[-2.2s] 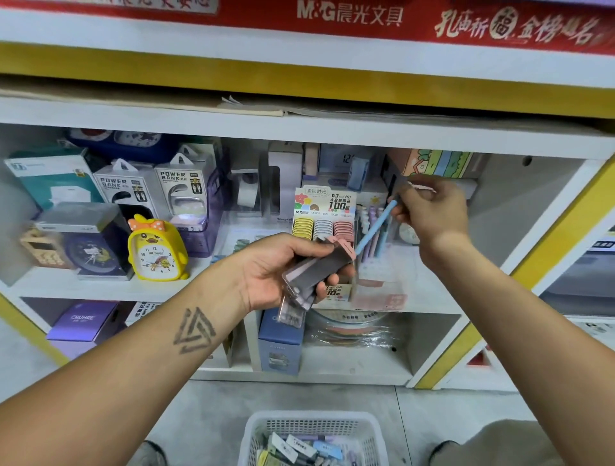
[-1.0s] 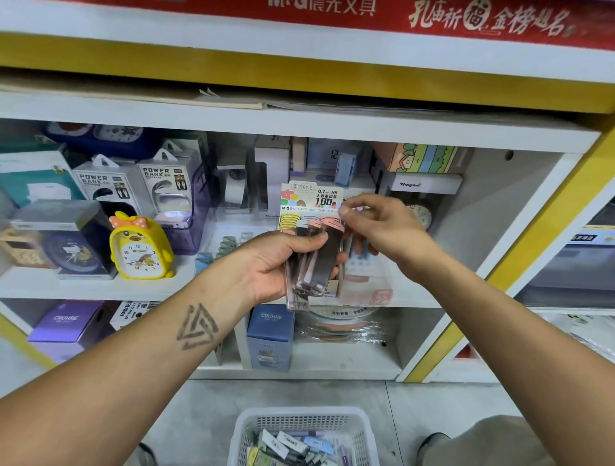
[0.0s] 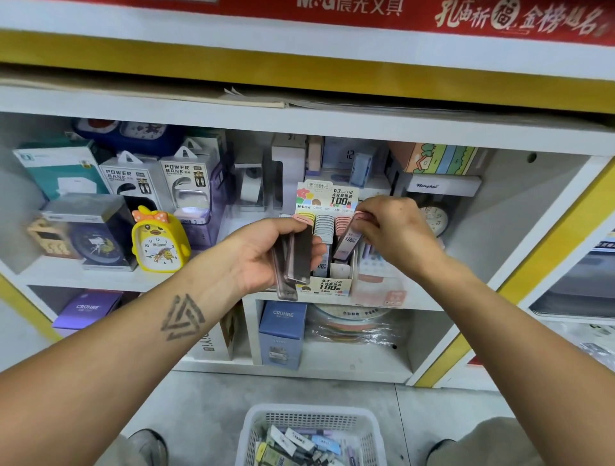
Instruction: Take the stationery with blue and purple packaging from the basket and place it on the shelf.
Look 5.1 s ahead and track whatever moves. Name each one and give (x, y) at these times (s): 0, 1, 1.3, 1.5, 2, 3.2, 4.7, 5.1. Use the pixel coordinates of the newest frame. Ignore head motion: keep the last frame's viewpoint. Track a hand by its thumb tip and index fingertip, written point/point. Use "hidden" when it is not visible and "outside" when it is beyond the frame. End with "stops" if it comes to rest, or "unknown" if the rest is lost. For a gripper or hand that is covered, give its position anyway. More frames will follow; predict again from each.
pink-capped pencil lead case: (302, 254) (322, 255) (345, 246) (345, 253) (343, 255) hidden hidden hidden
white-capped pencil lead case: hidden hidden hidden (296, 255) (309, 251) (330, 245) hidden hidden
left hand: (307, 232)/(316, 238) (321, 236)/(331, 236) (302, 235)/(307, 240) (300, 232)/(308, 237) (304, 240)/(320, 238) (292, 226)/(300, 221) (309, 257)/(328, 233) (298, 407)/(296, 409)
right hand: (356, 221)/(363, 226) (331, 227)/(338, 225) (354, 220)/(359, 218) (344, 238)/(350, 233) (350, 232)/(347, 235) (336, 222)/(337, 219) (361, 232)/(349, 230) (340, 411)/(336, 423)

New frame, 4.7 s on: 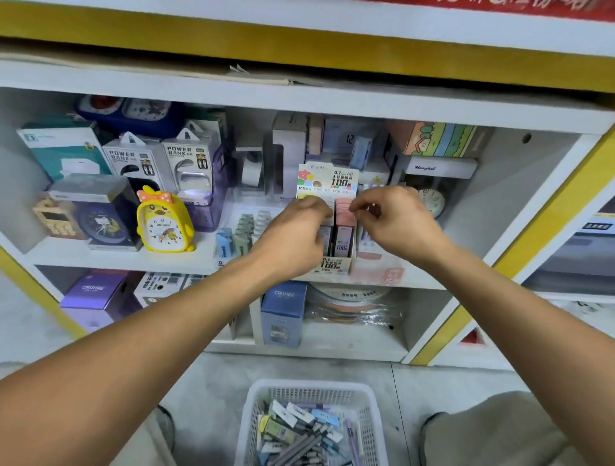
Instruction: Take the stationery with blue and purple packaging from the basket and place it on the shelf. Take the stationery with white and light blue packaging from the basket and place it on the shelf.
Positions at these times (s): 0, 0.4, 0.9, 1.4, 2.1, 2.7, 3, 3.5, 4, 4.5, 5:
white-capped lavender lead case: hidden hidden hidden hidden hidden (310, 444) (314, 446) outside (320, 460) (323, 454) (323, 447)
bunch of pastel mechanical pencils: (300, 449) (300, 449) (300, 449) (300, 449) (319, 437) (303, 426) (303, 424) (297, 423) (312, 432) stops
left hand: (311, 233)/(330, 212) (300, 377)/(298, 379) outside/(284, 450) outside/(298, 408) (305, 464)/(311, 432) (309, 450)/(314, 431) (315, 450)/(318, 431) (304, 450)/(306, 431) (306, 460)/(310, 442) (298, 457)/(303, 442) (298, 462)/(306, 445)
right hand: (362, 210)/(350, 208) (340, 380)/(336, 391) outside outside/(333, 451) outside/(327, 452) (328, 448)/(327, 437) (321, 434)/(327, 430) (328, 456)/(336, 432) (329, 457)/(330, 440) (331, 449)/(352, 402) (329, 444)/(337, 409)

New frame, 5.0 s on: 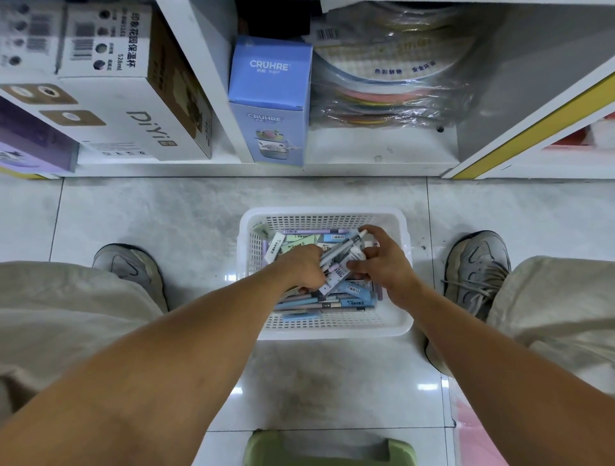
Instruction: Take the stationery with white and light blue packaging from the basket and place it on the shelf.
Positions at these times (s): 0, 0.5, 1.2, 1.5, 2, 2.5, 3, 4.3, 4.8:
white-capped lavender lead case: (341, 272) (333, 284) (335, 284) (337, 283) (337, 279) (355, 266) (378, 217) outside hidden
bunch of pastel mechanical pencils: (324, 260) (317, 266) (314, 267) (316, 269) (318, 263) (338, 239) (333, 184) hidden hidden
left hand: (312, 286)/(320, 269) (318, 285)/(325, 267) (319, 281)/(325, 265) (321, 282)/(326, 265) (332, 268)/(335, 256) (357, 247)/(355, 237) (380, 181)/(372, 178) unknown
right hand: (348, 270)/(358, 234) (341, 280)/(358, 228) (347, 280)/(360, 234) (350, 278)/(347, 242) (348, 270)/(343, 234) (367, 258)/(360, 252) (405, 196)/(394, 182) unknown

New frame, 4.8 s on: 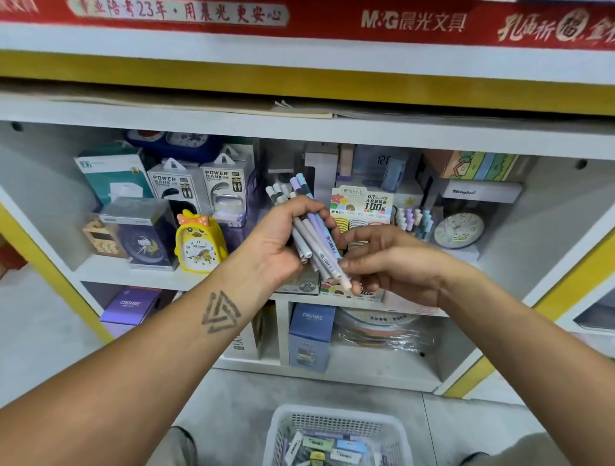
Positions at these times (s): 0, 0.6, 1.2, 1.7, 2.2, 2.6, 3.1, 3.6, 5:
bunch of pastel mechanical pencils: (309, 233) (262, 237) (223, 251) (214, 249) (215, 255) (222, 257) (222, 258) (238, 258) (239, 251)
small white lead refill case: hidden (330, 242) (292, 239) (282, 228) (299, 217) (294, 233) (294, 234) hidden hidden
left hand: (328, 211)/(324, 214) (272, 218)/(267, 218) (236, 236)/(236, 233) (226, 233)/(226, 231) (227, 238)/(224, 237) (238, 241)/(233, 240) (241, 242)/(234, 242) (258, 239)/(274, 232) (251, 234)/(243, 229)
right hand: (341, 271)/(333, 257) (346, 240)/(342, 236) (310, 232)/(306, 227) (301, 233)/(293, 226) (307, 201)/(304, 206) (299, 221)/(298, 222) (300, 224)/(297, 225) (279, 204)/(273, 208) (313, 196)/(306, 194)

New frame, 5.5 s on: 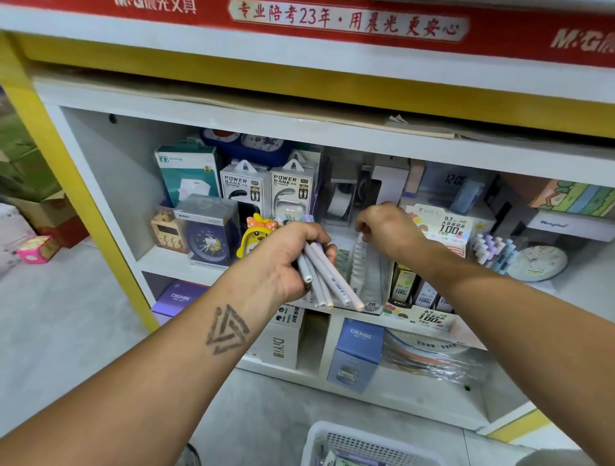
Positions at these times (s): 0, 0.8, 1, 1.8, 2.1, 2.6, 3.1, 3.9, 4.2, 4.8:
bunch of pastel mechanical pencils: (320, 264) (362, 273) (390, 295) (448, 304) (443, 305) (453, 300) (467, 292) (461, 290) (459, 289) (453, 285)
purple mechanical pencil: hidden (369, 269) (402, 279) (515, 268) (500, 273) (489, 274) hidden hidden hidden hidden
pale pink mechanical pencil: hidden (380, 292) (404, 320) (461, 314) (457, 319) (468, 315) (490, 311) (506, 272) (505, 275) hidden
left hand: (330, 248)/(325, 240) (382, 257)/(383, 256) (420, 275)/(422, 277) (467, 283)/(471, 288) (468, 285)/(470, 291) (480, 270)/(471, 272) (508, 246)/(488, 269) (495, 257)/(475, 261) (494, 256)/(473, 260) (496, 240)/(471, 260)
right hand: (369, 231)/(359, 228) (378, 238)/(374, 248) (400, 246)/(404, 264) (523, 245)/(534, 245) (509, 252)/(517, 255) (499, 254)/(493, 257) (482, 298)/(483, 276) (527, 253)/(524, 249) (523, 254)/(518, 257) (465, 297)/(479, 275)

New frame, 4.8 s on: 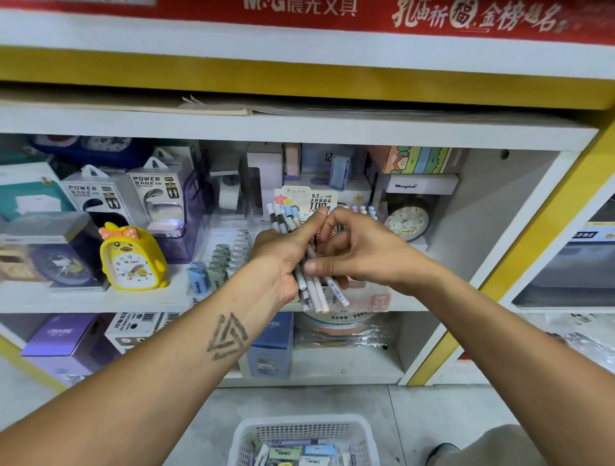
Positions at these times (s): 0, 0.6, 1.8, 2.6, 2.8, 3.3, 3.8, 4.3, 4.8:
bunch of pastel mechanical pencils: (307, 259) (314, 259) (323, 266) (320, 269) (321, 269) (327, 268) (318, 269) (321, 268) (328, 273)
white mechanical pencil: (325, 272) (364, 224) hidden hidden hidden hidden hidden hidden hidden
light blue mechanical pencil: hidden hidden (342, 254) (376, 240) (371, 243) (370, 242) hidden hidden hidden
light blue mechanical pencil: hidden hidden hidden hidden (341, 260) (349, 259) (393, 221) (376, 246) hidden
light blue mechanical pencil: hidden hidden hidden (336, 261) (334, 261) (341, 257) (332, 260) (336, 259) (357, 262)
left hand: (333, 209)/(323, 231) (338, 217)/(335, 232) (354, 250)/(359, 254) (341, 261)/(348, 261) (344, 263)/(353, 263) (352, 263)/(359, 262) (343, 260)/(351, 259) (348, 261)/(352, 256) (360, 265)/(371, 262)
right hand: (310, 268)/(325, 245) (364, 218)/(368, 180) (349, 216)/(346, 217) (385, 214)/(384, 221) (370, 225)/(366, 226) (370, 216)/(368, 218) (403, 196)/(417, 183) (381, 233)/(388, 228) (364, 228)/(363, 219)

